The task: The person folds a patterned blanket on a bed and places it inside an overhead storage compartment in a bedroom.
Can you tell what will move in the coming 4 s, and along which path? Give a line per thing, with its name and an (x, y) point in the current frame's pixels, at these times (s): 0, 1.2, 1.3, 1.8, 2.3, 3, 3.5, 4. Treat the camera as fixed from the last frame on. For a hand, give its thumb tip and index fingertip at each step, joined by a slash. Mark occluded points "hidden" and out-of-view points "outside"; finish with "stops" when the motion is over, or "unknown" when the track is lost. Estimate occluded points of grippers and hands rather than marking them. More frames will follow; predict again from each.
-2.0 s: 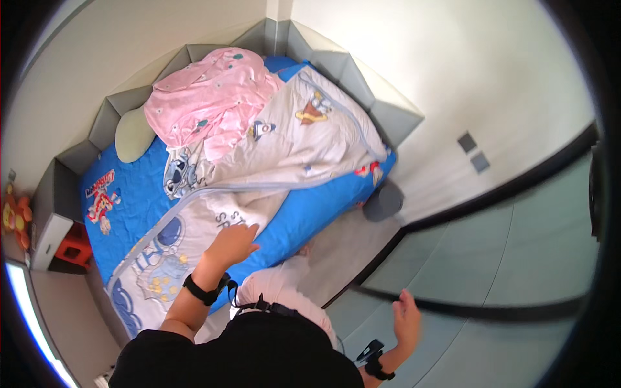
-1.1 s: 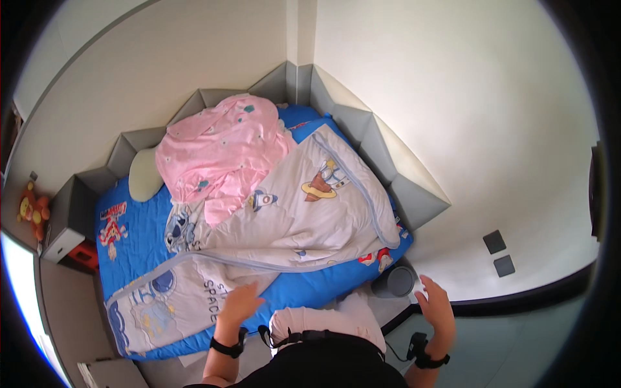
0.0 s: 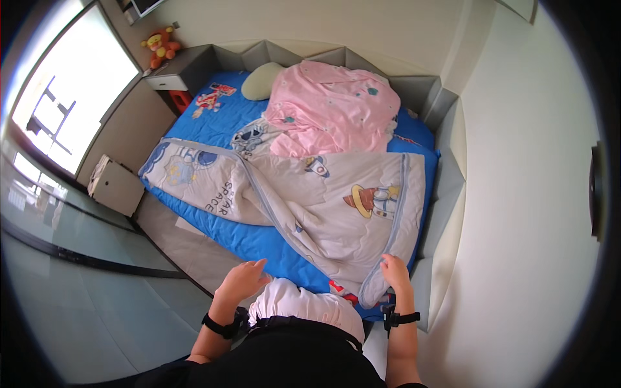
gray space-patterned blanket: (301, 199) (301, 199) (298, 212) (309, 219) (304, 226) (313, 215) (319, 214) (322, 212)
left hand: (267, 279)/(262, 263) (256, 292)/(252, 272) (256, 290)/(253, 270) (265, 277)/(264, 258) (269, 278)/(269, 260) (300, 266)/(302, 256) (402, 275)/(411, 265) (407, 275)/(406, 269)
right hand: (381, 263)/(383, 255) (359, 241)/(374, 229) (370, 238)/(384, 226) (399, 266)/(413, 256) (370, 289)/(367, 284) (435, 279)/(436, 275) (427, 272)/(427, 269) (419, 280)/(422, 273)

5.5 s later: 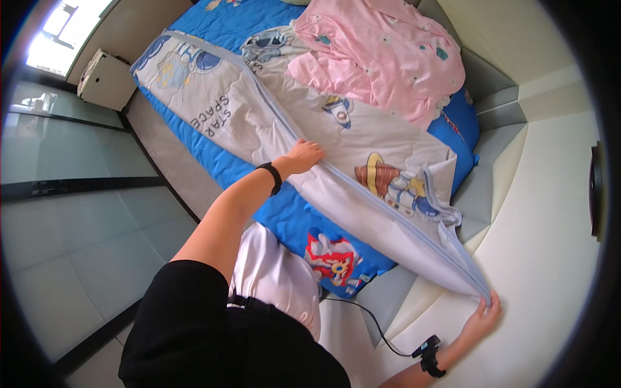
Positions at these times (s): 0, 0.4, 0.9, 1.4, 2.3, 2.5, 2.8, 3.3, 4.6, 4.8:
gray space-patterned blanket: (301, 151) (304, 144) (329, 141) (319, 102) stops
left hand: (316, 162)/(321, 158) (303, 133)/(306, 131) (330, 103)/(329, 100) (328, 184)/(332, 169) (256, 247)/(262, 225) (239, 243)/(241, 223) (221, 237)/(226, 213) (154, 211)/(150, 192) (107, 178)/(102, 169) (99, 173)/(94, 165)
right hand: (485, 300)/(495, 293) (509, 301)/(515, 298) (502, 213)/(506, 212) (445, 217)/(457, 204) (313, 304)/(317, 301) (311, 312)/(313, 312) (288, 307)/(289, 307) (222, 257)/(224, 252) (185, 157)/(188, 142) (157, 131)/(157, 117)

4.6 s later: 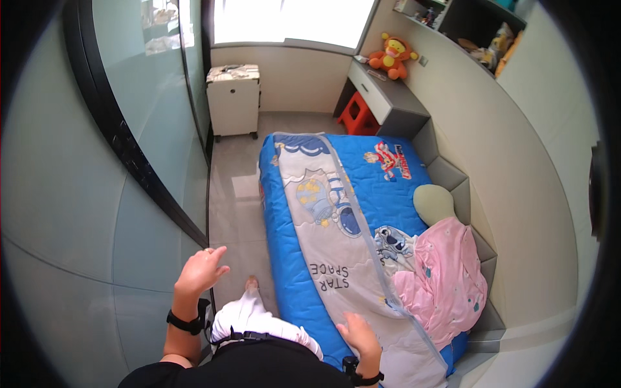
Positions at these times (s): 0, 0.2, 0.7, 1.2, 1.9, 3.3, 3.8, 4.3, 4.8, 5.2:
gray space-patterned blanket: (347, 274) (347, 274) (347, 274) (347, 274) (347, 274) (347, 274) (347, 274) (299, 233) (310, 234) (323, 214)
left hand: (226, 270)/(222, 250) (211, 246)/(207, 227) (191, 229)/(185, 215) (202, 154)/(197, 142) (242, 93)/(244, 85) (295, 65)/(305, 65) (316, 109)/(322, 119) (314, 146)/(321, 151) (310, 156)/(314, 159) (318, 140)/(321, 142)
right hand: (338, 325)/(345, 315) (330, 289)/(337, 277) (293, 221)/(296, 208) (293, 161)/(297, 154) (282, 131)/(289, 128) (292, 97)/(296, 99) (267, 118)/(268, 123) (255, 148)/(250, 154) (255, 153)/(251, 157) (260, 137)/(258, 141)

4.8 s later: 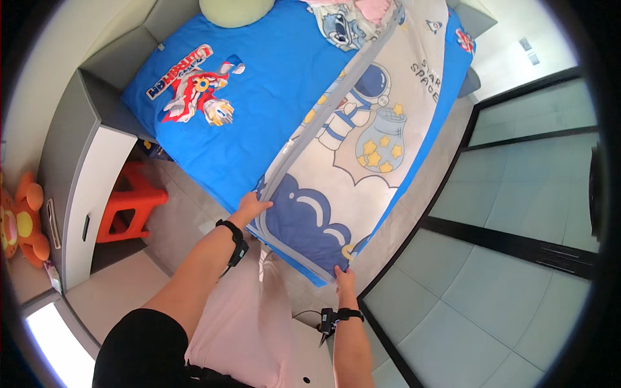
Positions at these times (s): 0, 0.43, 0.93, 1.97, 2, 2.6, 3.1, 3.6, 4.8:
gray space-patterned blanket: (378, 112) (356, 111) (357, 119) (353, 126) (352, 126) (361, 77) (357, 94) (357, 101) (340, 80)
left hand: (274, 204)/(262, 198) (240, 217)/(232, 211) (248, 228)/(240, 224) (220, 290)/(216, 282) (220, 281)/(218, 274) (274, 115)/(271, 123) (275, 158)/(267, 156) (254, 162)/(250, 158) (236, 255)/(240, 241)
right hand: (335, 265)/(340, 265) (322, 282)/(325, 279) (327, 285)/(331, 282) (364, 345)/(362, 339) (367, 338)/(365, 332) (407, 173)/(405, 177) (373, 205)/(375, 209) (349, 229)/(353, 234) (326, 362)/(338, 352)

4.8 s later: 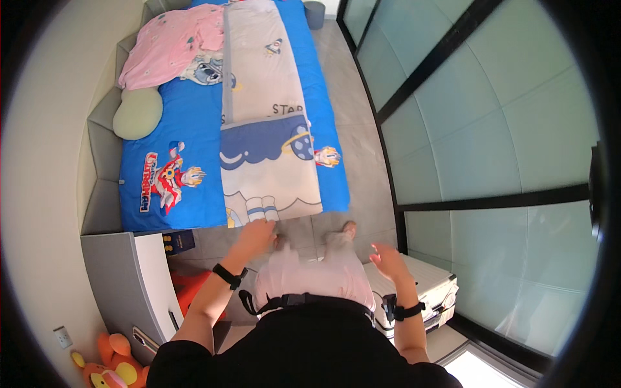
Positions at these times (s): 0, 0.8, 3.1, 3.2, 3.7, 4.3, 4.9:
left hand: (273, 237)/(270, 229) (381, 187)/(378, 173) (326, 34)/(314, 30) (322, 25)/(311, 21) (302, 11)/(291, 8) (301, 19)/(287, 21) (311, 5)/(302, 9)
right hand: (371, 256)/(373, 246) (447, 239)/(452, 227) (375, 14)/(370, 10) (373, 13)/(368, 10) outside outside (268, 12)/(266, 15)

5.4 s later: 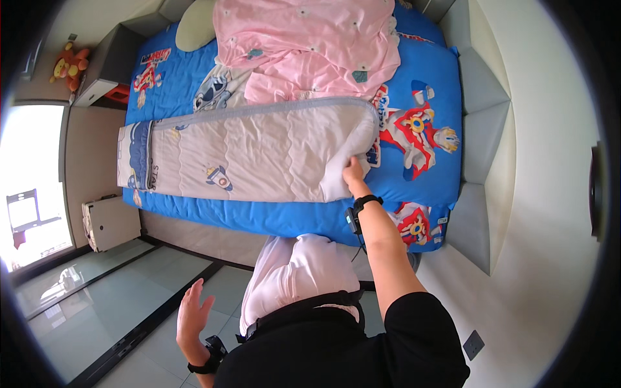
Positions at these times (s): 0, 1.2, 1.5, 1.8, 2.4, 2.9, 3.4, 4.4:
gray space-patterned blanket: (247, 153) (254, 154) (252, 157) (245, 156) (248, 170) (258, 165) stops
left hand: (211, 299)/(200, 282) (219, 286)/(208, 266) (214, 295)/(202, 276) (217, 295)/(205, 276) (219, 297)/(207, 280) (220, 295)/(207, 277) (223, 294)/(210, 276) (214, 311)/(199, 295)
right hand: (345, 163)/(346, 156) (358, 171)/(363, 161) (348, 144)/(356, 140) (302, 192)/(291, 183) (347, 181)/(350, 177) (387, 170)/(397, 163) (345, 199)/(341, 193) (313, 229)/(312, 228)

